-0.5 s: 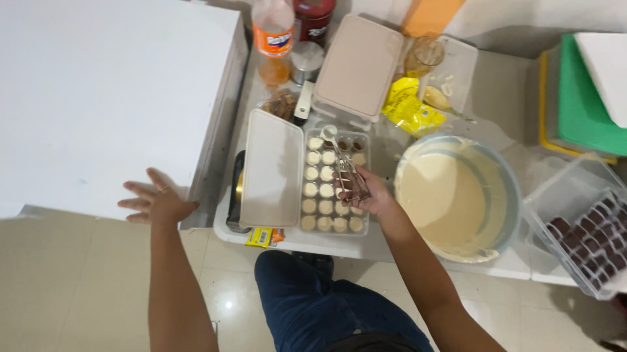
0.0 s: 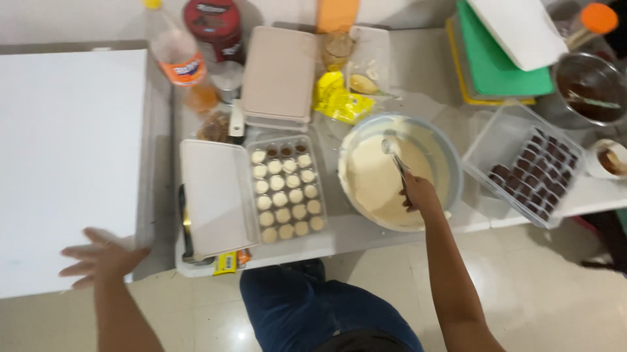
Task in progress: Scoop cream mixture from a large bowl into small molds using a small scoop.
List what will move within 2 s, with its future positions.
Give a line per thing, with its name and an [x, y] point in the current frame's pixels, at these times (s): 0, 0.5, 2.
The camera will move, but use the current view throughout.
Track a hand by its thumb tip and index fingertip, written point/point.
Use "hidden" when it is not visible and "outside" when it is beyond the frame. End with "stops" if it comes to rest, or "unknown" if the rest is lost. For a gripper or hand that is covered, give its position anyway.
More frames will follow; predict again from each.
small metal scoop: [400, 168] [393, 173] [358, 210]
right hand: [409, 169]/[402, 183] [404, 169]/[388, 184] [370, 217]/[346, 223]

